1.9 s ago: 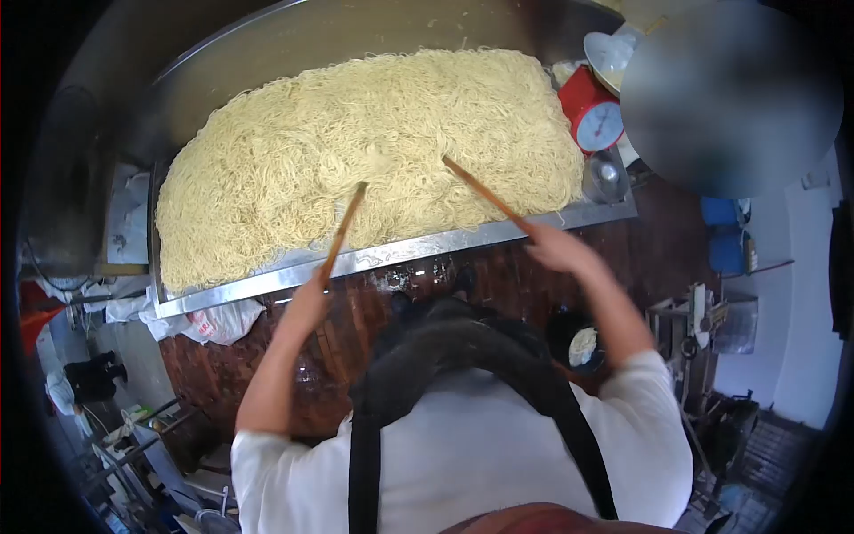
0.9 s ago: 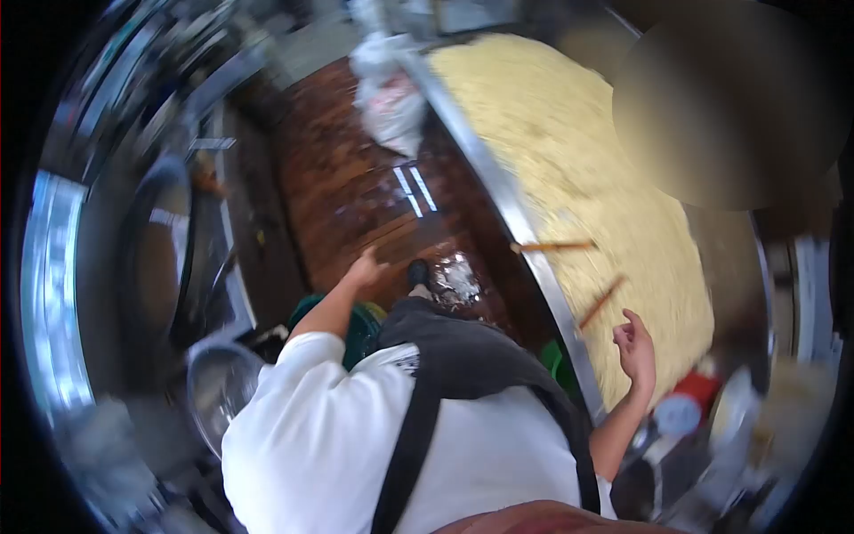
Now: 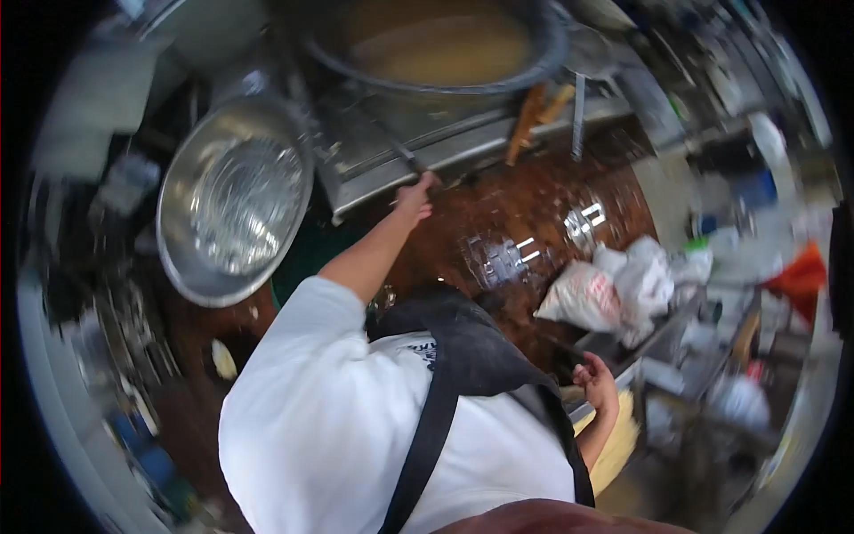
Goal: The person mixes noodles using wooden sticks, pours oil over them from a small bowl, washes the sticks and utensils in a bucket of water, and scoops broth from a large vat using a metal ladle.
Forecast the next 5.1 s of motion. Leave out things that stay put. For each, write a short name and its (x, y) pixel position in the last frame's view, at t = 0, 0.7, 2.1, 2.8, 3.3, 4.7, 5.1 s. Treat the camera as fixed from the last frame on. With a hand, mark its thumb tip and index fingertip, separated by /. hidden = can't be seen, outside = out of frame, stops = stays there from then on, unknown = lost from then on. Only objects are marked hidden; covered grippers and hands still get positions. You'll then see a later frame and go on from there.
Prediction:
long metal spatula: (387, 139) (430, 196) hidden hidden hidden hidden hidden
pair of long wooden sticks: (524, 124) (524, 124) (522, 117) (536, 113) (542, 120) (412, 287) (437, 298)
mesh strainer with metal handle: (584, 69) (584, 69) (592, 65) (607, 69) (600, 77) (361, 279) (371, 290)
strainer with wooden handle: (563, 96) (563, 96) (563, 96) (563, 91) (564, 109) (378, 260) (389, 284)
left hand: (429, 175)/(427, 192) (484, 270)/(469, 270) (556, 121)/(539, 98) (566, 135)/(552, 114) (580, 158)/(566, 138) (553, 274)/(507, 275) (497, 299)/(479, 294)
right hand: (580, 368)/(584, 355) (616, 204)/(608, 194) (574, 128)/(571, 131) (600, 137)/(598, 142) (581, 122)/(574, 124) (504, 286)/(477, 278) (452, 303)/(443, 304)

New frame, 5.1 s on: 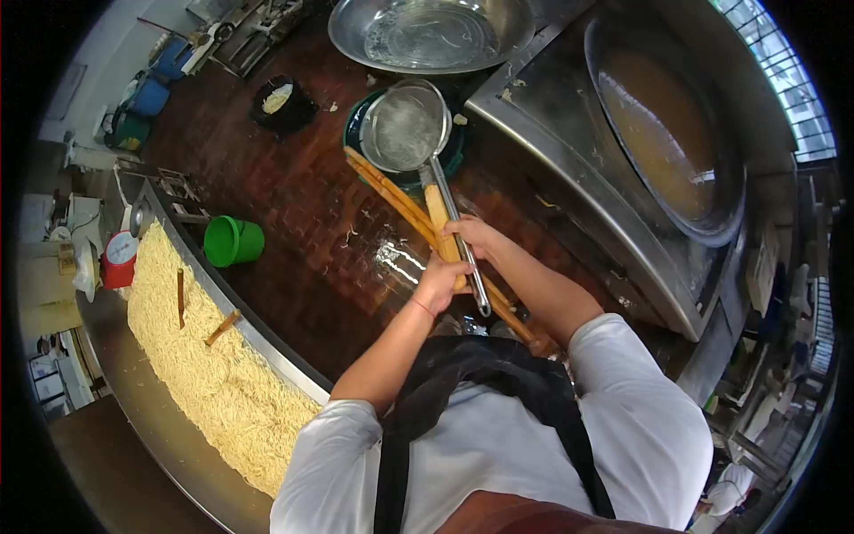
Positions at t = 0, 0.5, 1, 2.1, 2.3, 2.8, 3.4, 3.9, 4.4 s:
pair of long wooden sticks: (434, 238) (445, 161) stops
mesh strainer with metal handle: (418, 144) (449, 145) hidden hidden hidden hidden hidden hidden hidden
steel dipper ladle with handle: hidden hidden hidden (783, 256) (700, 176) (377, 142) (368, 123) (394, 125) (386, 131)
left hand: (470, 265)/(465, 247) (420, 178)/(431, 180) (436, 172)/(424, 166) (628, 262)/(619, 257) (660, 235)/(659, 236) (400, 158)/(398, 170) (387, 144)/(378, 148) (405, 149)/(405, 152) (400, 146)/(401, 152)
right hand: (442, 231)/(435, 227) (456, 163)/(459, 154) (608, 257)/(611, 237) (762, 329)/(759, 317) (698, 274)/(690, 251) (462, 168)/(459, 151) (437, 149)/(443, 144) (427, 144)/(430, 141) (431, 100)/(440, 108)

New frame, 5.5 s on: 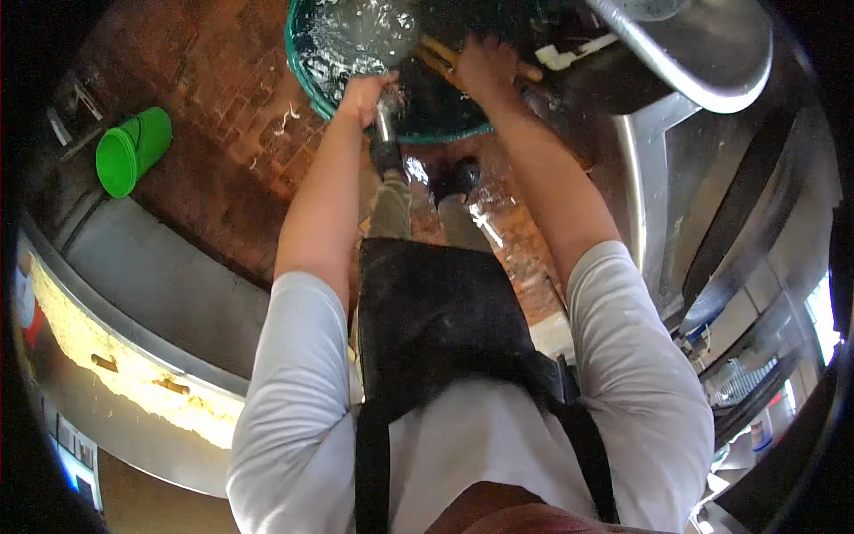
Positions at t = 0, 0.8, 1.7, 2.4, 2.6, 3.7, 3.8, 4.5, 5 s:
pair of long wooden sticks: (467, 73) hidden (509, 150) stops
steel dipper ladle with handle: (370, 29) (242, 9) hidden outside outside (415, 28) (392, 21) hidden hidden
left hand: (392, 72)/(395, 75) (321, 116)/(303, 112) unknown
right hand: (462, 57)/(468, 43) (413, 59)/(399, 42) (565, 0)/outside (730, 111)/(752, 76) (734, 132)/(754, 94) (696, 151)/(710, 121) (711, 121)/(728, 81) unknown

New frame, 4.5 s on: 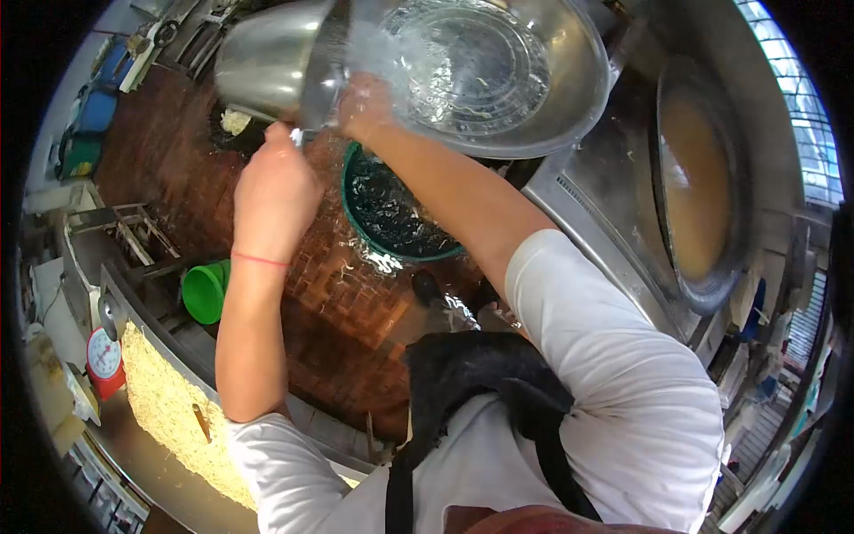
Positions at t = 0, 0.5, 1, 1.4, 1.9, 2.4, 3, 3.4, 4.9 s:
steel dipper ladle with handle: (283, 64) (469, 44) (345, 173) (394, 166) (405, 176) (292, 118) outside (344, 170) (426, 208)
left hand: (306, 165)/(286, 141) (475, 126)/(463, 108) (367, 221)/(353, 216) (404, 198)/(396, 194) (420, 217)/(414, 211) (318, 215)/(299, 202) (335, 102)/(310, 73) (372, 215)/(357, 210) (455, 292)/(438, 274)
right hand: (342, 115)/(344, 91) (591, 122)/(587, 108) (534, 133)/(532, 116) (547, 174)/(543, 157) (553, 188)/(549, 173) (372, 127)/(377, 110) (483, 89)/(481, 85) (637, 230)/(642, 214) (579, 137)/(586, 133)

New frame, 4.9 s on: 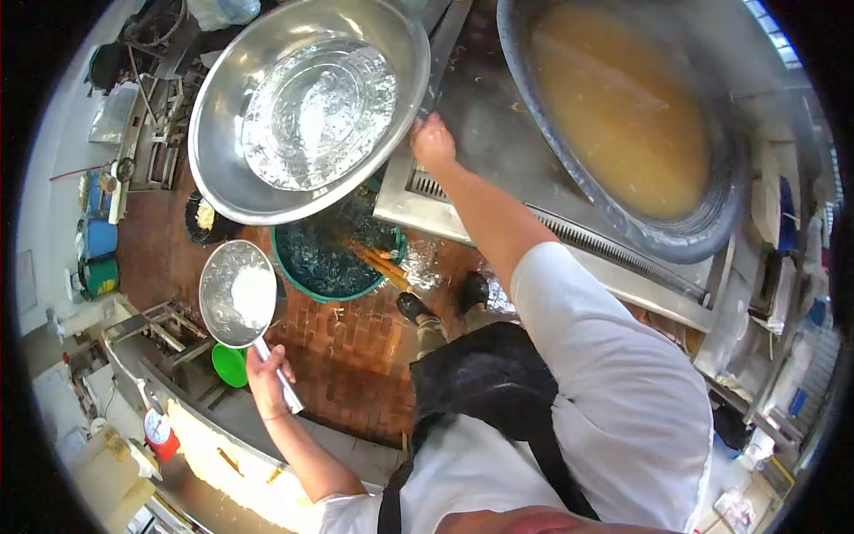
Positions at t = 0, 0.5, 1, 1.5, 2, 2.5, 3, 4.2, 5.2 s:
steel dipper ladle with handle: (237, 294) (310, 146) (294, 35) (214, 289) (310, 232) (325, 235) (206, 283) (236, 271) (339, 230)
left hand: (280, 346)/(272, 334) (337, 233)/(319, 227) (315, 102)/(303, 94) (245, 309)/(247, 313) (327, 253)/(323, 254) (346, 263)/(342, 261) (240, 344)/(232, 336) (265, 297)/(263, 298) (355, 257)/(355, 262)
right hand: (420, 130)/(435, 118) (425, 128)/(435, 105) (462, 140)/(464, 113) (450, 235)/(464, 202) (450, 233)/(462, 200) (449, 234)/(463, 200) (454, 236)/(470, 203) (450, 234)/(465, 200) (449, 233)/(460, 199)

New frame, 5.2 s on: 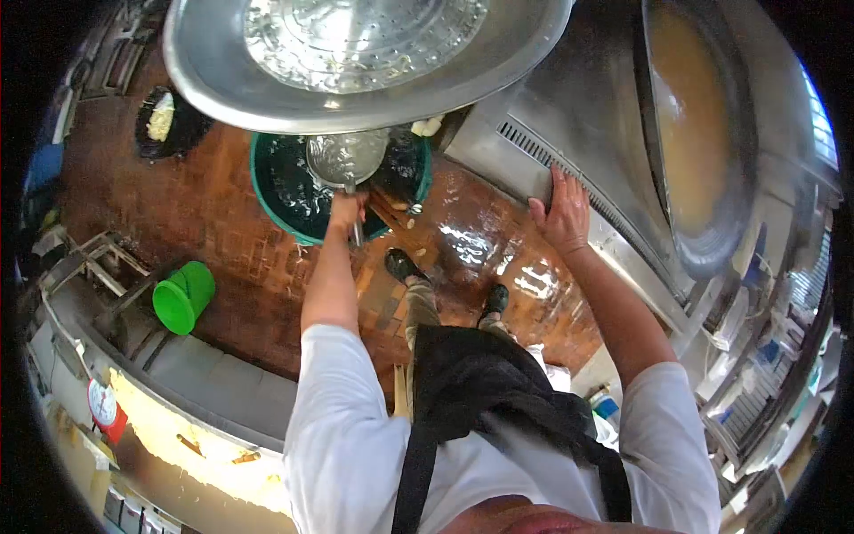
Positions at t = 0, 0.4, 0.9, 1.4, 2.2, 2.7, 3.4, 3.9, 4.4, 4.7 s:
steel dipper ladle with handle: (347, 155) (226, 255) hidden hidden hidden (245, 215) (348, 153) (334, 202) (548, 258) (648, 248)
left hand: (363, 193)/(361, 199) (280, 336)/(267, 324) unknown
right hand: (532, 198)/(557, 165) (544, 204)/(569, 174) (554, 209)/(577, 180) (556, 210)/(576, 180) (553, 210)/(575, 179) (535, 201)/(561, 170) (529, 199)/(554, 166) (539, 198)/(561, 171) (529, 205)/(556, 171) (592, 236)/(606, 210)

